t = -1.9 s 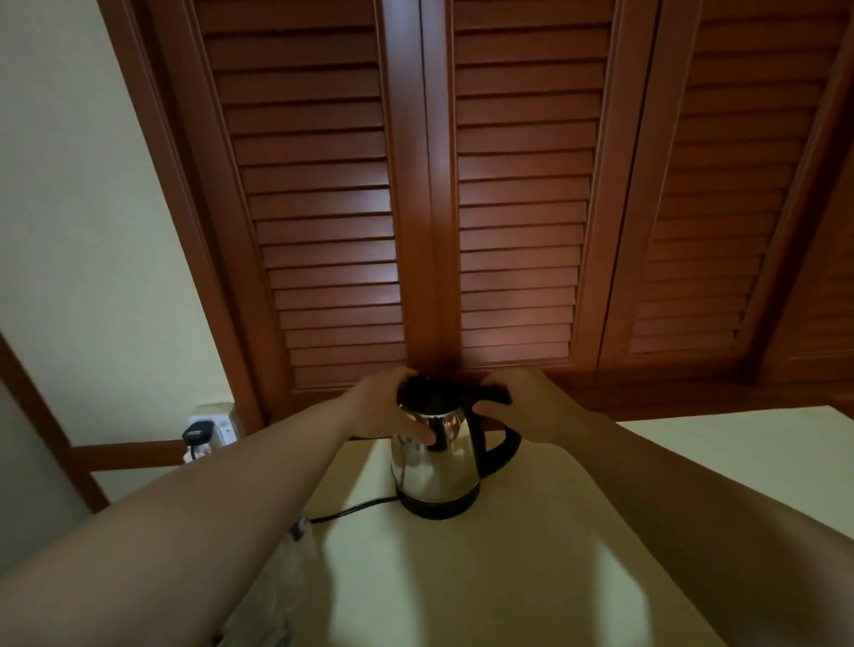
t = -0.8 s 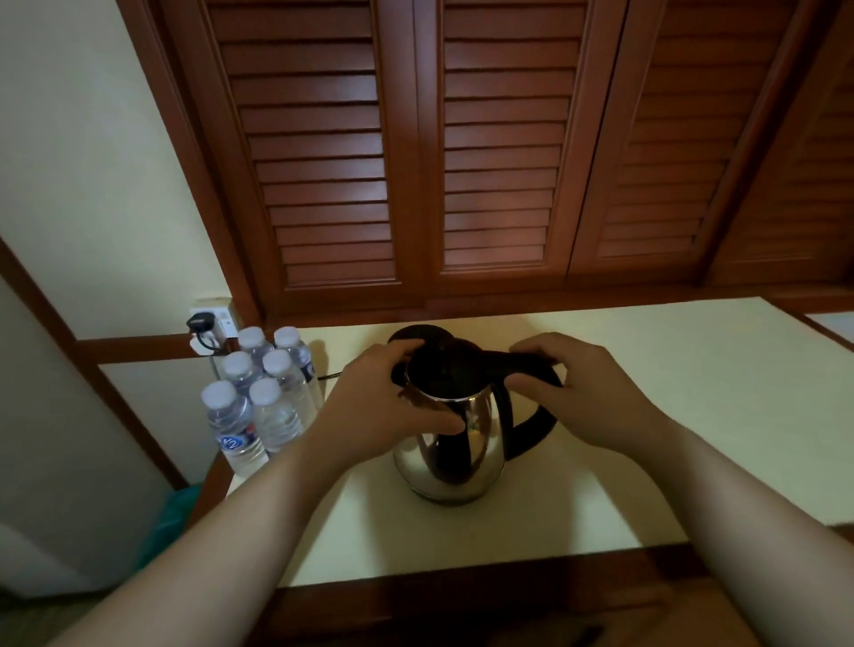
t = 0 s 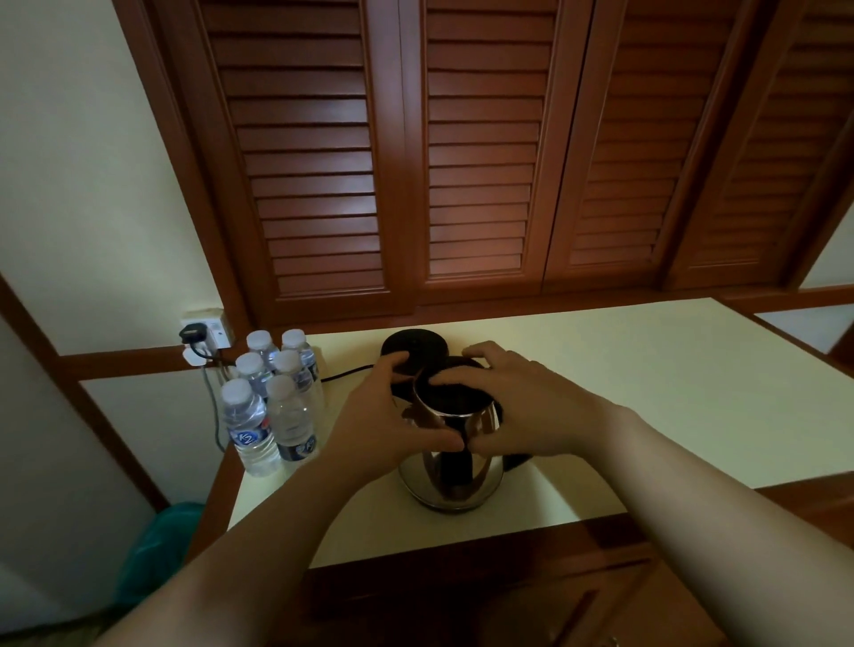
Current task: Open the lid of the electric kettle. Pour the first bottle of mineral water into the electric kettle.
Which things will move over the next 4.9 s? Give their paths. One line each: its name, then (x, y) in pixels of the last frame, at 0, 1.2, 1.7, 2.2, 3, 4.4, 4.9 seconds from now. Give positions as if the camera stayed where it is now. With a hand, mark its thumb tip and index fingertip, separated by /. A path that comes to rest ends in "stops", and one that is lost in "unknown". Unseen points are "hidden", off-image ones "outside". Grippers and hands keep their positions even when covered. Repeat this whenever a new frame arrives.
steel electric kettle: (454, 443) (508, 370) (498, 361) (490, 362) stops
small clear water bottle: (292, 422) (292, 422) (292, 422) (292, 422) (295, 425) (387, 438) (386, 435)
white bottle cap: (280, 386) (280, 386) (280, 386) (280, 386) (294, 383) (379, 401) (466, 425)
left hand: (460, 440)/(413, 353) (503, 391)/(471, 340) (495, 384)/(461, 337) (431, 442)/(420, 408) (342, 528)/(343, 486) (405, 465)/(389, 439) (406, 465)/(374, 425)
right hand: (466, 442)/(432, 372) (581, 336)/(576, 339) (563, 333)/(562, 332) (494, 434)/(500, 418) (281, 392)/(303, 384) (362, 413)/(369, 393) (459, 431)/(454, 413)

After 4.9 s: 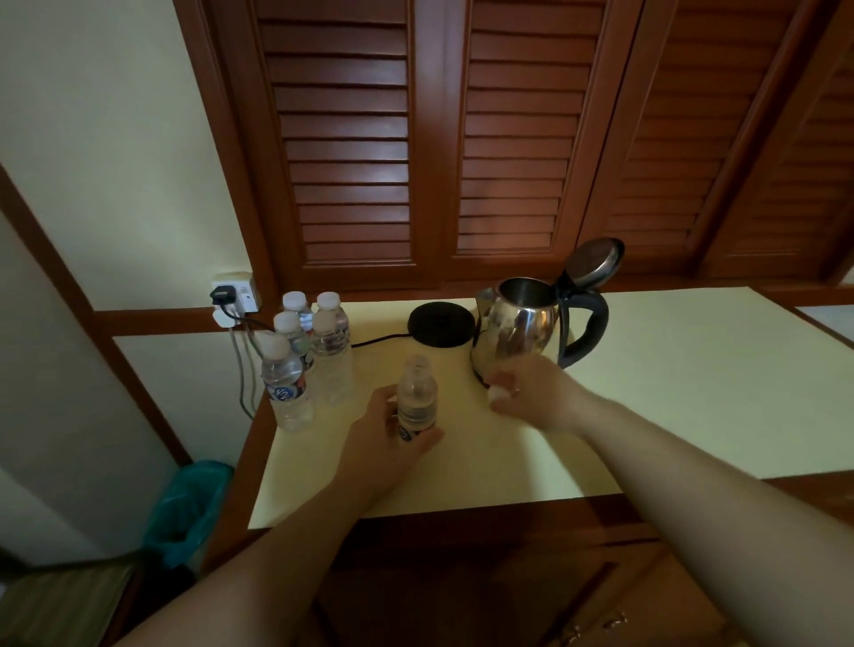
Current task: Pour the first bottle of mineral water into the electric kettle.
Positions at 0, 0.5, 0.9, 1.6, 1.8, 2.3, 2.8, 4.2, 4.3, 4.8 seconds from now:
small clear water bottle: (416, 400) (428, 382) (451, 293) (470, 276) (473, 273) (475, 254) (482, 241) (506, 257) (502, 262) (444, 350)
left hand: (438, 429)/(407, 389) (446, 410)/(425, 382) (467, 319)/(446, 292) (468, 295)/(473, 249) (471, 288)/(477, 245) (468, 270)/(477, 226) (473, 257)/(484, 210) (495, 268)/(517, 226) (495, 275)/(504, 236) (454, 372)/(438, 343)
right hand: (491, 400)/(486, 382) (516, 421)/(530, 397) (527, 435)/(542, 385) (531, 434)/(544, 389) (531, 433)/(544, 389) (531, 430)/(544, 389) (531, 431)/(544, 390) (533, 430)/(545, 391) (533, 429)/(545, 390) (527, 431)/(538, 399)

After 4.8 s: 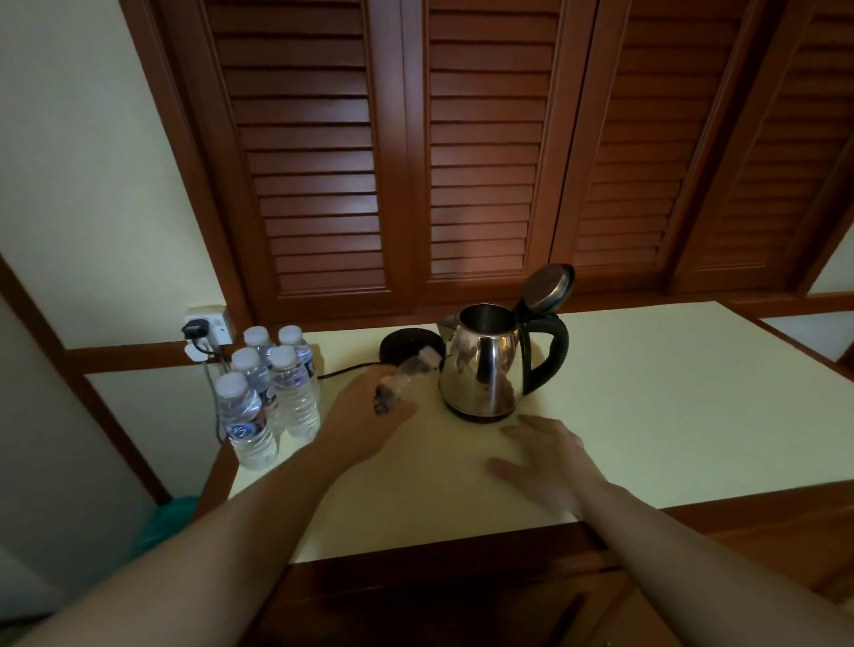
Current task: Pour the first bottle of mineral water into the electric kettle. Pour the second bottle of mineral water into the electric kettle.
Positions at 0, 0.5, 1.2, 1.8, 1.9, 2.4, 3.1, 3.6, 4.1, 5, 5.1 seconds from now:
small clear water bottle: (403, 382) (397, 422) (480, 434) (609, 412) (624, 403) (624, 362) (590, 312) stops
white bottle cap: hidden hidden (533, 423) (660, 392) (677, 381) (655, 338) (599, 284) stops
left hand: (415, 402)/(399, 373) (405, 442)/(396, 403) (486, 458)/(487, 415) (625, 430)/(611, 390) (638, 422)/(623, 381) (639, 380)/(621, 357) (613, 331)/(586, 327) (618, 395)/(601, 374) (528, 463)/(517, 443) (278, 445)/(226, 420) (287, 443)/(245, 417)
right hand: (488, 460)/(503, 425) (459, 438)/(470, 446) (535, 423)/(520, 407) (648, 392)/(651, 402) (660, 372)/(677, 402) (665, 379)/(668, 384) (655, 379)/(648, 357) (654, 378)/(649, 354) (558, 438)/(553, 438) (385, 480)/(391, 439) (388, 481)/(392, 440)

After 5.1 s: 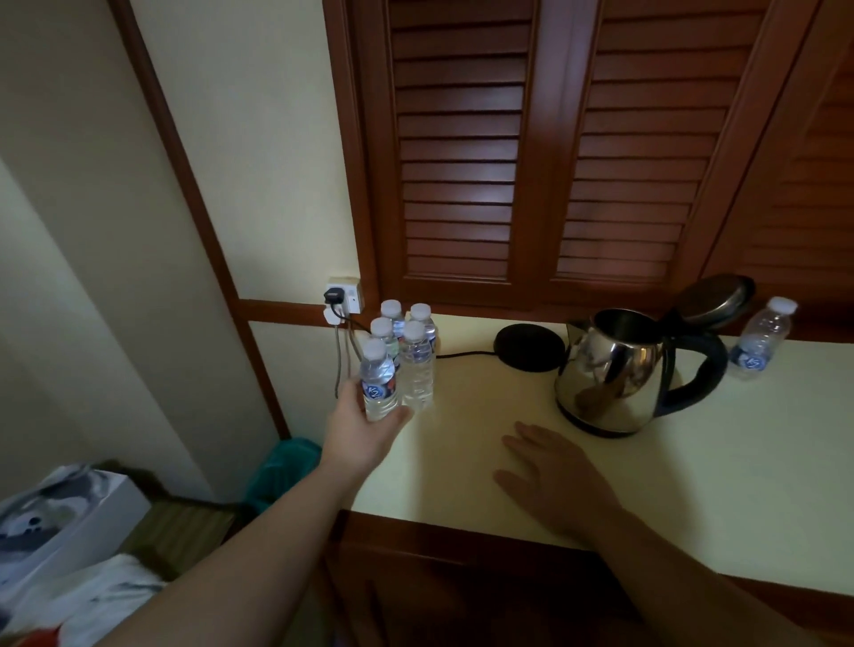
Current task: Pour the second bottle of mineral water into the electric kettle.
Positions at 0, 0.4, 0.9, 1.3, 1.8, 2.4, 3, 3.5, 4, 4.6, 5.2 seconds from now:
small clear water bottle: (379, 382) (469, 404) (524, 420) (526, 414) (526, 416) (523, 413) (531, 358) (567, 309) (569, 300) (573, 290) (579, 284)
white bottle cap: (374, 348) (471, 374) (536, 387) (537, 381) (540, 379) (606, 433) hidden hidden hidden hidden hidden
left hand: (410, 409)/(377, 378) (491, 439)/(471, 408) (547, 457)/(522, 424) (542, 455)/(524, 425) (541, 455)/(531, 416) (545, 449)/(519, 404) (554, 384)/(533, 358) (576, 338)/(572, 297) (569, 322)/(582, 278) (572, 307)/(591, 267) (579, 301)/(601, 260)
right hand: (499, 468)/(503, 430) (528, 445)/(536, 397) (521, 385)/(547, 383) (533, 386)/(519, 369) (517, 387)/(524, 365) (599, 434)/(593, 422) (637, 483)/(656, 432) (641, 490)/(653, 428) stops

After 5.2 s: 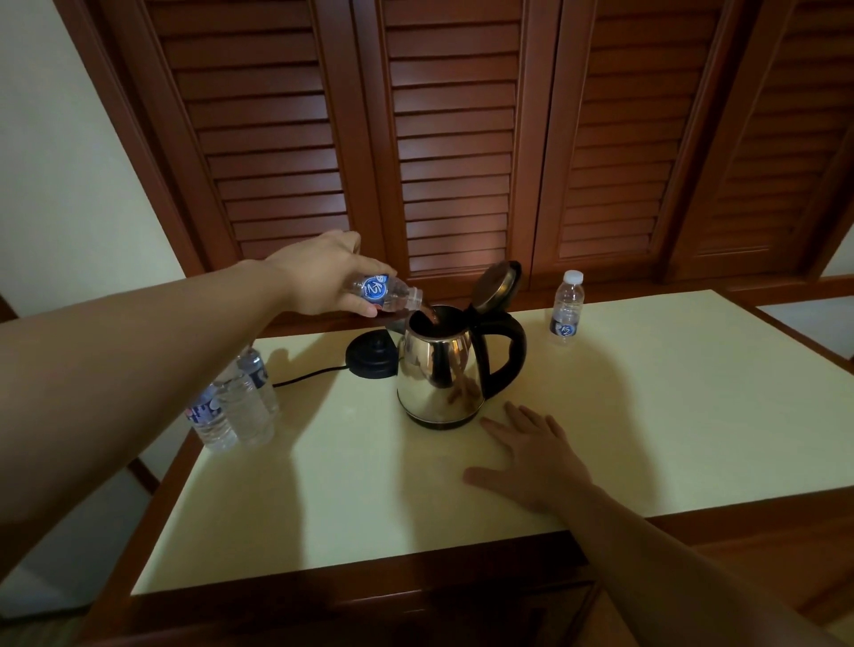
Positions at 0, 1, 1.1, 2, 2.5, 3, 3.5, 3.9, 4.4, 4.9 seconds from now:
small clear water bottle: (382, 291) (420, 282) (420, 283) (345, 401) (358, 441) (372, 438) (441, 426) (528, 417) (586, 378) (569, 342)
white bottle cap: hidden hidden hidden hidden hidden (407, 427) (483, 414) (571, 406) (614, 359) (569, 315)
left hand: (378, 309)/(397, 264) (410, 297)/(436, 260) (411, 296)/(435, 260) (353, 427)/(352, 388) (364, 468)/(365, 419) (377, 462)/(381, 409) (451, 447)/(453, 393) (542, 439)/(530, 389) (596, 399)/(575, 363) (585, 354)/(557, 340)
right hand: (468, 471)/(483, 413) (471, 470)/(484, 414) (471, 470)/(484, 414) (465, 468)/(482, 414) (427, 464)/(443, 456) (408, 427)/(406, 413) (482, 408)/(492, 425) (565, 398)/(566, 406) (624, 353)/(622, 382) (619, 399)/(615, 367)

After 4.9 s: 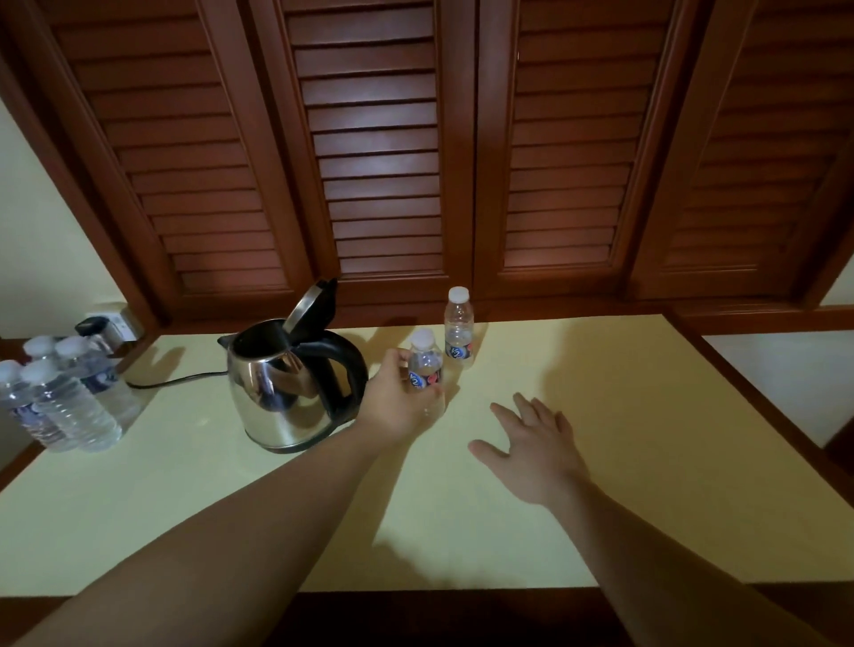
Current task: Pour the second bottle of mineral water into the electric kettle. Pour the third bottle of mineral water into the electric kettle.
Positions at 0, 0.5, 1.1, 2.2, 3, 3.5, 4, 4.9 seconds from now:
small clear water bottle: (424, 370) (429, 330) (442, 324) stops
small clear water bottle: (32, 411) (32, 411) (32, 411) (32, 411) (26, 405) (3, 448) (106, 451) (141, 451)
white bottle cap: (422, 339) (427, 300) (442, 293) stops
left hand: (440, 384)/(416, 365) (445, 347)/(427, 335) (464, 366)/(423, 342) (114, 518)/(129, 494) (42, 432)/(29, 403) (26, 477)/(9, 451) (120, 496)/(109, 461) (145, 495)/(142, 458)
right hand: (476, 438)/(496, 398) (477, 435)/(496, 398) (475, 436)/(496, 400) (142, 512)/(182, 455) (133, 515)/(181, 456) (134, 514)/(181, 455) (91, 440)/(124, 397) (66, 430)/(116, 416)

